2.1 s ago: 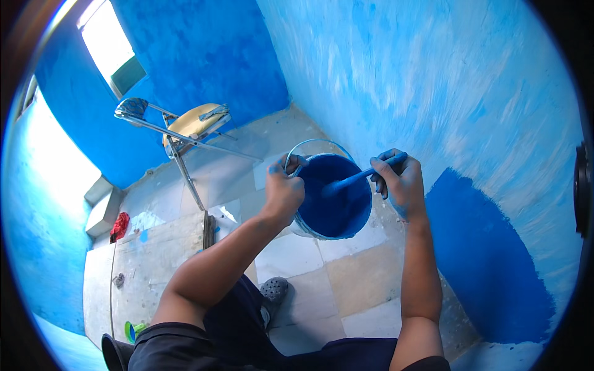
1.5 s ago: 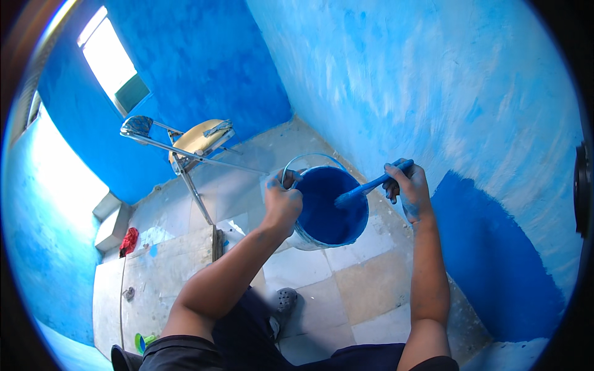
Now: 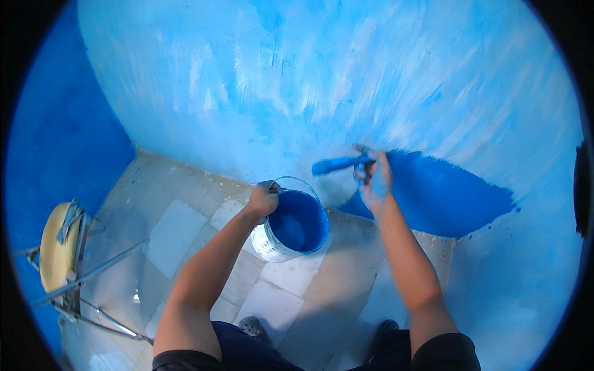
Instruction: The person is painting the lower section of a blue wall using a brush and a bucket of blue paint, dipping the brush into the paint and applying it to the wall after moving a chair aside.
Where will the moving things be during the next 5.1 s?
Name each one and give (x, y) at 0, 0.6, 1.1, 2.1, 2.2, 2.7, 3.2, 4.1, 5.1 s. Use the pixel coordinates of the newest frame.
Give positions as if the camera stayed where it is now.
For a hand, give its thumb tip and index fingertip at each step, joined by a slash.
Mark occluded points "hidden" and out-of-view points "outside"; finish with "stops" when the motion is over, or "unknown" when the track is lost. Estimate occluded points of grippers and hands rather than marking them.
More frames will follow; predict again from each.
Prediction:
white paint bucket: (291, 225) (276, 232) (276, 235) (281, 231) stops
blue paintbrush: (342, 164) (362, 175) (347, 186) (333, 201) (342, 192) (342, 202) (357, 201) (374, 185) (346, 210)
left hand: (276, 200)/(281, 196) (259, 212)/(266, 205) (254, 216)/(260, 209) (264, 208)/(270, 203) stops
right hand: (372, 150)/(354, 148) (365, 180)/(366, 173) (348, 188)/(347, 184) (331, 200)/(333, 200) (345, 191)/(344, 191) (343, 199)/(342, 203) (356, 199)/(355, 199) (379, 180)/(375, 180) (350, 205)/(348, 208)

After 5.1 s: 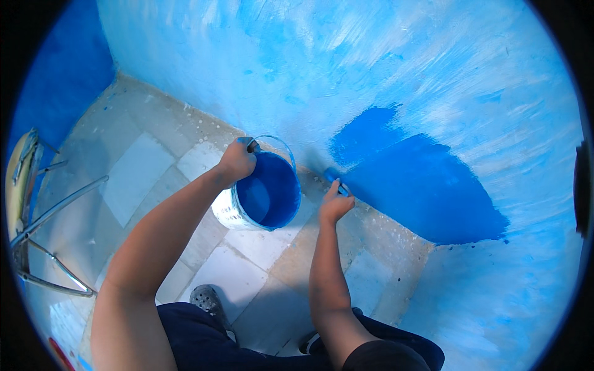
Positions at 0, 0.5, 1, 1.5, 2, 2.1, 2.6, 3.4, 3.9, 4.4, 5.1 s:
blue paintbrush: (338, 183) (351, 184) (402, 169) (419, 164) (396, 152) (395, 150) (373, 158) (417, 166) (387, 161) (355, 173) (335, 174)
left hand: (247, 159)/(257, 157) (244, 160)/(253, 156) (243, 161)/(253, 157) (244, 161)/(253, 157) (245, 161)/(254, 156) (244, 160)/(253, 155) (238, 162)/(248, 158) (241, 159)/(250, 156) (243, 162)/(253, 158) (232, 164)/(241, 160) (236, 165)/(245, 159)
right hand: (344, 178)/(341, 181) (353, 177)/(357, 174) (400, 165)/(400, 163) (422, 160)/(417, 158) (399, 148)/(393, 144) (397, 149)/(397, 145) (377, 149)/(370, 148) (420, 160)/(413, 158) (388, 154)/(387, 151) (351, 168)/(356, 164) (330, 177)/(333, 171)

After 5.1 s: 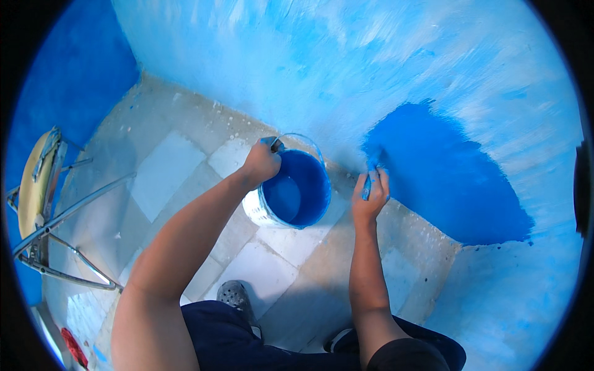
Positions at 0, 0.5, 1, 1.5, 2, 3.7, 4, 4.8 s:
white paint bucket: (290, 189) (291, 189) (288, 189) (285, 189) (288, 195) (288, 190) (280, 181) (277, 174)
blue paintbrush: (370, 170) (375, 170) (372, 185) (364, 182) (314, 191) (325, 182) (325, 178) (344, 175)
left hand: (272, 159)/(280, 154) (270, 161)/(278, 154) (270, 157)/(275, 154) (265, 159)/(273, 155) (281, 163)/(292, 157) (273, 160)/(281, 154) (265, 151)/(273, 144) (260, 142)/(270, 138)
right hand: (365, 173)/(369, 167) (369, 173)/(373, 168) (369, 189)/(374, 183) (363, 182)/(365, 178) (306, 193)/(310, 187) (351, 184)/(341, 183) (347, 193)/(336, 187) (343, 183)/(332, 189)

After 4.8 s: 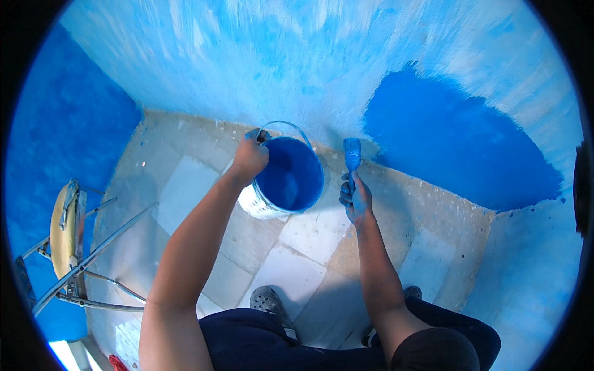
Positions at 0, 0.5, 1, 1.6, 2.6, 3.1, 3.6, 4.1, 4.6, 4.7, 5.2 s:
blue paintbrush: (353, 163) (369, 140) (373, 136) (368, 145) (377, 125) (395, 93) (385, 102) (365, 105) (359, 146) (346, 169) (356, 153)
left hand: (259, 151)/(268, 144) (260, 149)/(268, 144) (262, 150)/(270, 145) (267, 149)/(273, 142) (272, 149)/(279, 144) (270, 150)/(277, 144) (269, 151)/(275, 144) (266, 151)/(272, 144) (267, 152)/(274, 145) (266, 153)/(273, 145) (262, 153)/(270, 144)
right hand: (353, 172)/(344, 180) (364, 154)/(358, 157) (376, 145)/(368, 147) (370, 150)/(366, 150) (377, 137)/(374, 134) (395, 114)/(389, 111) (385, 124)/(382, 120) (372, 124)/(372, 125) (358, 158)/(359, 160) (350, 172)/(352, 174) (353, 163)/(355, 163)

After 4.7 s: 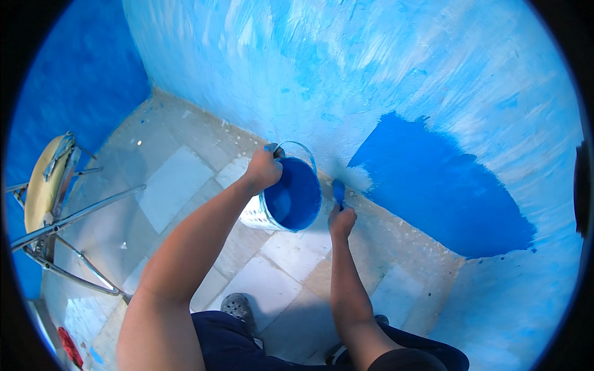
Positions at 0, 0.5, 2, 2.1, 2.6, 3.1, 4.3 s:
blue paintbrush: (340, 198) (353, 184) (342, 192) (359, 188) (379, 206) (380, 206) (311, 203)
left hand: (274, 165)/(281, 159) (270, 164)/(278, 158) (268, 166)/(278, 161) (268, 167)/(278, 162) (267, 167)/(278, 160) (260, 166)/(271, 159) (287, 170)/(296, 165)
right hand: (342, 201)/(344, 203) (349, 193)/(350, 194) (344, 197)/(341, 199) (355, 194)/(352, 195) (366, 205)/(365, 203) (367, 210)/(359, 210) (312, 217)/(311, 209)

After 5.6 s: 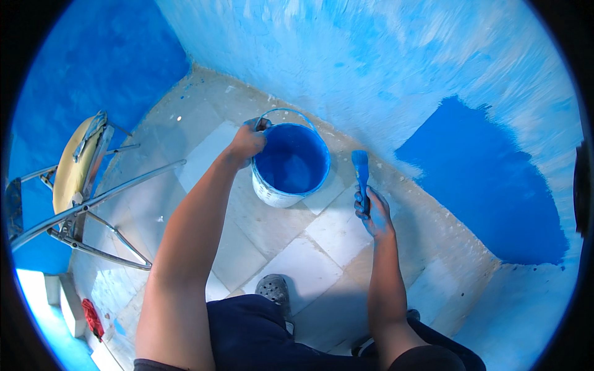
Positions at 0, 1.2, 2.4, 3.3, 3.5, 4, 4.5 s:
white paint bucket: (290, 163) (289, 163) (293, 163) (300, 164) stops
blue paintbrush: (362, 180) (374, 167) (362, 157) (349, 152) (372, 165) (423, 206) (418, 192)
left hand: (268, 140)/(274, 132) (267, 136)/(275, 131) (270, 137)/(276, 130) (278, 136)/(288, 131) (277, 136)/(289, 130) (285, 134)/(296, 129) (288, 128)/(298, 125)
right hand: (367, 186)/(357, 189) (374, 170)/(371, 173) (360, 161)/(359, 164) (348, 158)/(349, 164) (371, 169)/(369, 176) (415, 210)/(409, 214) (416, 198)/(411, 200)

